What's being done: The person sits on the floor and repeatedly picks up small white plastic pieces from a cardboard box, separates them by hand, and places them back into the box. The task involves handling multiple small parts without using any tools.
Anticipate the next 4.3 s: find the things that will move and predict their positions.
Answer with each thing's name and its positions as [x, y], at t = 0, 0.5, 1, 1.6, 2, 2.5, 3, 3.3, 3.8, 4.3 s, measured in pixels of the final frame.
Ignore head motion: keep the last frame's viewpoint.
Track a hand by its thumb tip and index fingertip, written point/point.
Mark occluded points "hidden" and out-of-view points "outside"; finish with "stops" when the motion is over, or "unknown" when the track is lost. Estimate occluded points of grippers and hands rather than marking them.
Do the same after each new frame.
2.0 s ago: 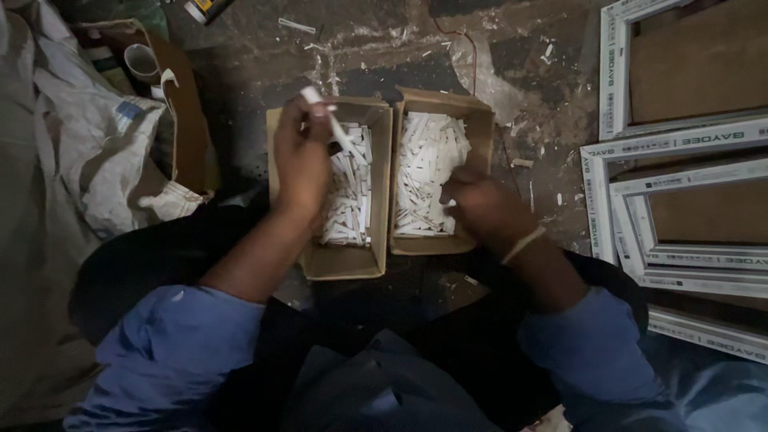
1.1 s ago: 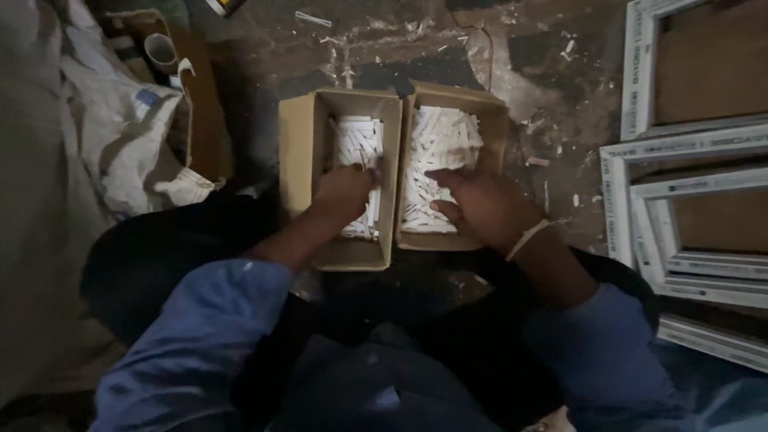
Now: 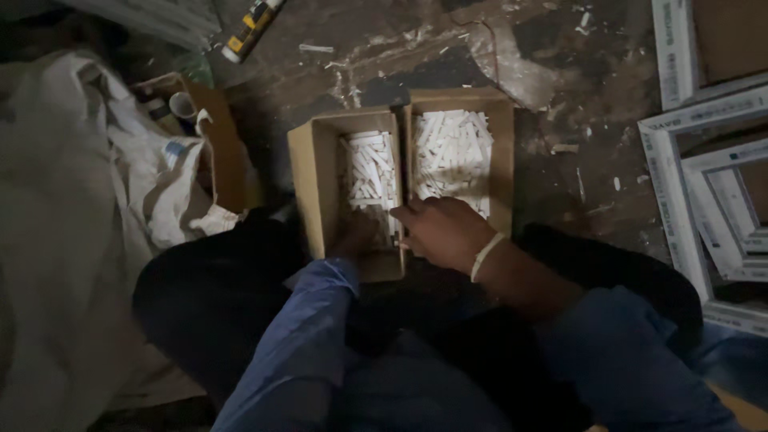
bunch of white plastic strips: hidden hidden hidden [382, 219] [382, 216] [366, 193] [375, 197] [373, 189] [351, 163] [334, 143]
white plastic strip: hidden hidden hidden hidden hidden hidden hidden hidden [373, 172] [382, 152]
left hand: [383, 211]/[386, 207] [400, 209]/[405, 210] [400, 194]/[406, 201] [395, 199]/[401, 200] [394, 193]/[386, 198] [374, 200]/[387, 158] [389, 200]/[400, 158] [386, 190]/[396, 150] [377, 162]/[377, 142] [371, 156]/[370, 126]
right hand: [406, 243]/[402, 211] [405, 238]/[394, 207] [400, 239]/[391, 204] [398, 238]/[389, 205] [405, 220]/[391, 189] [377, 241]/[373, 125] [367, 242]/[358, 145] [370, 237]/[350, 159] [359, 211]/[368, 139] [405, 163]/[394, 152]

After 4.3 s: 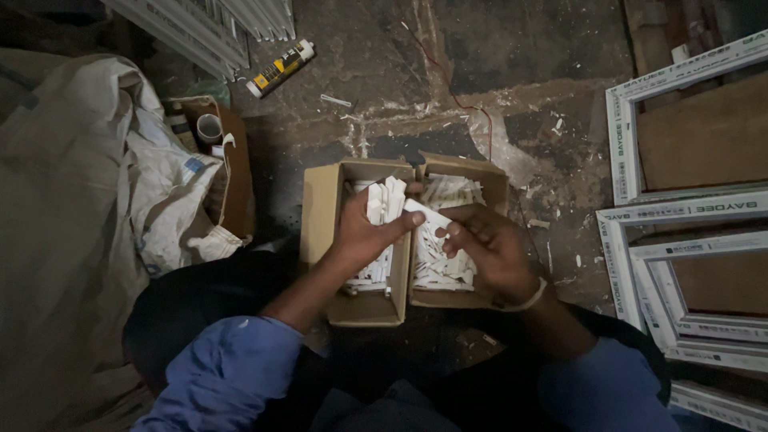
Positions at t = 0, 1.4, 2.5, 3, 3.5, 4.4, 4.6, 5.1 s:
bunch of white plastic strips: [385, 202] [393, 213] [432, 218] [423, 202] [400, 222] [414, 238] [414, 239] [421, 228]
white plastic strip: [430, 216] [440, 212] [473, 227] hidden hidden hidden hidden hidden
white plastic strip: hidden hidden hidden hidden hidden hidden [442, 242] [462, 220]
left hand: [419, 218]/[417, 192] [418, 219]/[398, 198] [442, 244]/[434, 202] [429, 233]/[412, 188] [432, 247]/[421, 228] [435, 250]/[437, 235] [431, 244]/[439, 233] [448, 240]/[430, 219]
right hand: [452, 229]/[441, 218] [451, 228]/[463, 221] [492, 196]/[481, 189] [457, 217]/[452, 203] [443, 255]/[439, 225] [447, 242]/[447, 221] [451, 233]/[452, 216] [479, 219]/[478, 203]

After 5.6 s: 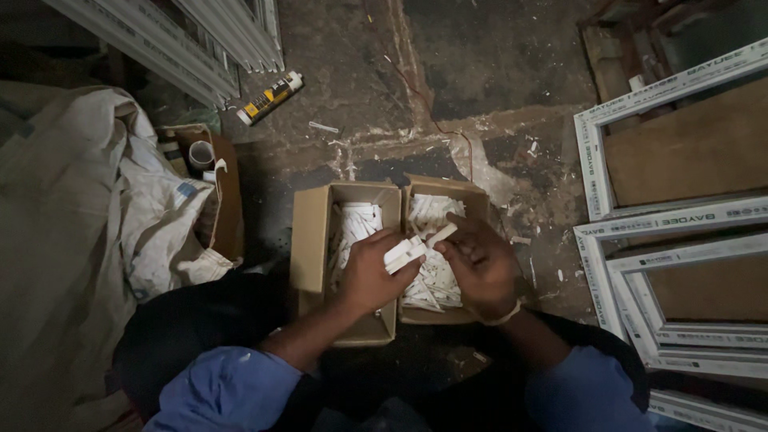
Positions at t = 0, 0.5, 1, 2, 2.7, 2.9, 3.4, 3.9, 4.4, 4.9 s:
bunch of white plastic strips: [404, 253] [371, 237] [404, 252] [387, 252] [390, 218] [348, 173] [322, 174] [289, 175] [381, 225] [426, 223]
flat white plastic strip: hidden hidden hidden hidden hidden [409, 169] outside outside hidden hidden
white plastic strip: hidden hidden hidden [443, 248] [439, 206] [438, 195] outside [218, 177] [411, 227] [465, 252]
left hand: [421, 258]/[413, 244] [385, 217]/[399, 214] [419, 255]/[421, 244] [377, 217]/[416, 233] [410, 215]/[401, 212] [367, 162]/[374, 167] [278, 170]/[295, 167] [304, 169]/[311, 162] [412, 233]/[402, 223] [449, 247]/[459, 234]
right hand: [442, 246]/[449, 219] [451, 249]/[451, 236] [427, 255]/[427, 235] [460, 231]/[454, 215] [424, 254]/[435, 242] [403, 196]/[417, 202] outside [195, 134]/[185, 135] [414, 240]/[411, 220] [466, 261]/[473, 245]

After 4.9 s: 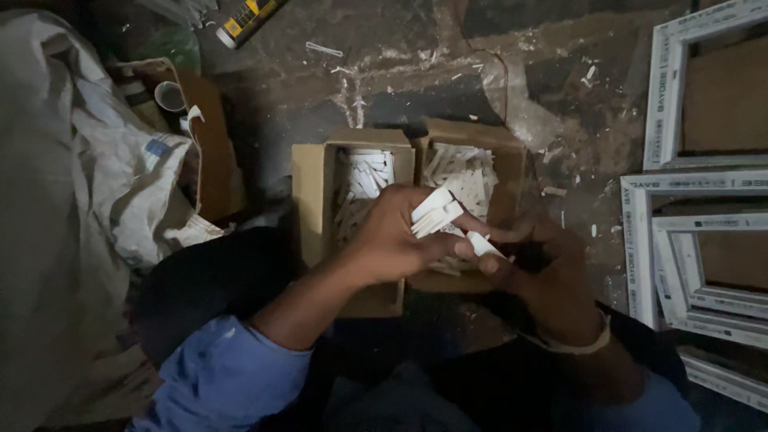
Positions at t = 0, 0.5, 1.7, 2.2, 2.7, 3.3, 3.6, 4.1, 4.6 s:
bunch of white plastic strips: [436, 212] [416, 236] [371, 213] [388, 221] [380, 216] [418, 258] [423, 261] [402, 240] [405, 269]
white plastic strip: [485, 247] [472, 247] [564, 250] hidden hidden hidden hidden hidden hidden
white plastic strip: hidden hidden [446, 231] [458, 244] [485, 231] hidden hidden hidden hidden
left hand: [465, 248]/[480, 231] [459, 250]/[460, 237] [406, 210]/[411, 209] [429, 228]/[428, 226] [422, 218]/[423, 216] [445, 250]/[460, 246] [450, 264]/[461, 239] [443, 255]/[447, 224] [446, 278]/[446, 254]
right hand: [485, 259]/[497, 238] [468, 264]/[492, 255] [587, 249]/[533, 244] [472, 263]/[472, 257] [495, 254]/[496, 238] [437, 284]/[435, 266] [434, 285]/[431, 255] [458, 272]/[433, 260] [450, 281]/[446, 252]

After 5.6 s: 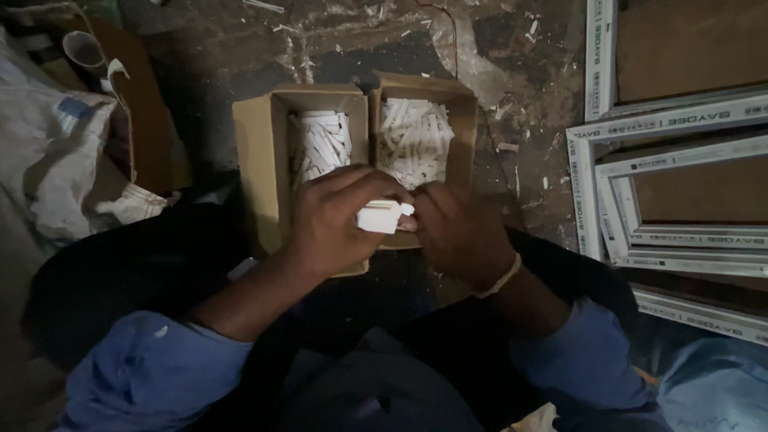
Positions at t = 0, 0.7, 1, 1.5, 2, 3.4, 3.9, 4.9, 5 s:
bunch of white plastic strips: [380, 216] [300, 135] [351, 162] [330, 148] [366, 175] [331, 155] [357, 159] [389, 195] [387, 197]
white plastic strip: hidden hidden hidden hidden [388, 193] [392, 157] hidden hidden hidden
left hand: [417, 219]/[402, 195] [344, 136]/[339, 127] [389, 177]/[379, 160] [371, 151]/[371, 145] [387, 185]/[380, 160] [360, 159]/[359, 150] [386, 176]/[376, 154] [384, 189]/[389, 171] [386, 190]/[392, 174]
right hand: [411, 214]/[417, 201] [452, 181]/[461, 174] [408, 193]/[407, 186] [438, 192]/[436, 184] [386, 201]/[386, 182] [416, 208]/[422, 202] [435, 173]/[433, 158] [395, 202]/[390, 177] [397, 202]/[389, 182]

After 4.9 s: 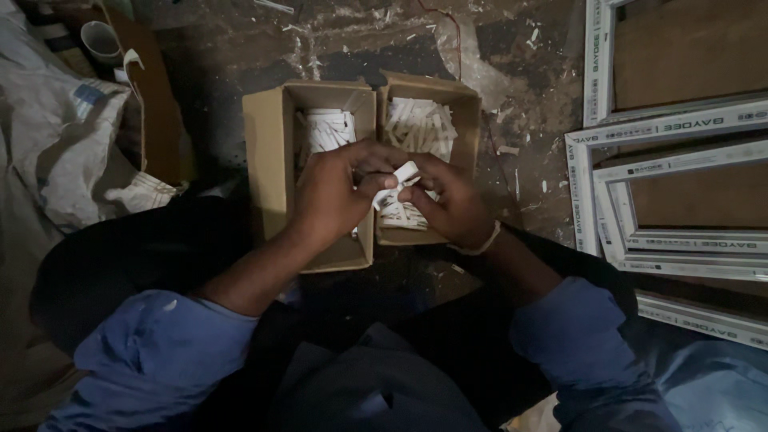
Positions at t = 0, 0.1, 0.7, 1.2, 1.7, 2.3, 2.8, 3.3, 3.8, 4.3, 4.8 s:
bunch of white plastic strips: [396, 185] [394, 187] [406, 172] [320, 123] [391, 181] hidden hidden hidden hidden hidden hidden
handful of white plastic strips: hidden hidden hidden hidden hidden hidden hidden hidden hidden [340, 229] [375, 208]
left hand: [391, 179]/[397, 161] [393, 180]/[399, 164] [399, 189]/[409, 156] [319, 101]/[329, 106] [399, 189]/[397, 174] [319, 211]/[331, 193] [325, 238]/[331, 219] [340, 239]/[342, 215] [356, 233]/[353, 205] [376, 211]/[370, 180] [374, 197]/[384, 171]
right hand: [401, 192]/[397, 168] [403, 193]/[395, 174] [412, 185]/[410, 179] [474, 176]/[468, 177] [417, 205]/[413, 187] [436, 189]/[422, 164] [407, 180]/[411, 144] [406, 173]/[402, 147] [392, 161]/[393, 136] [363, 129]/[364, 109] [406, 171]/[386, 169]

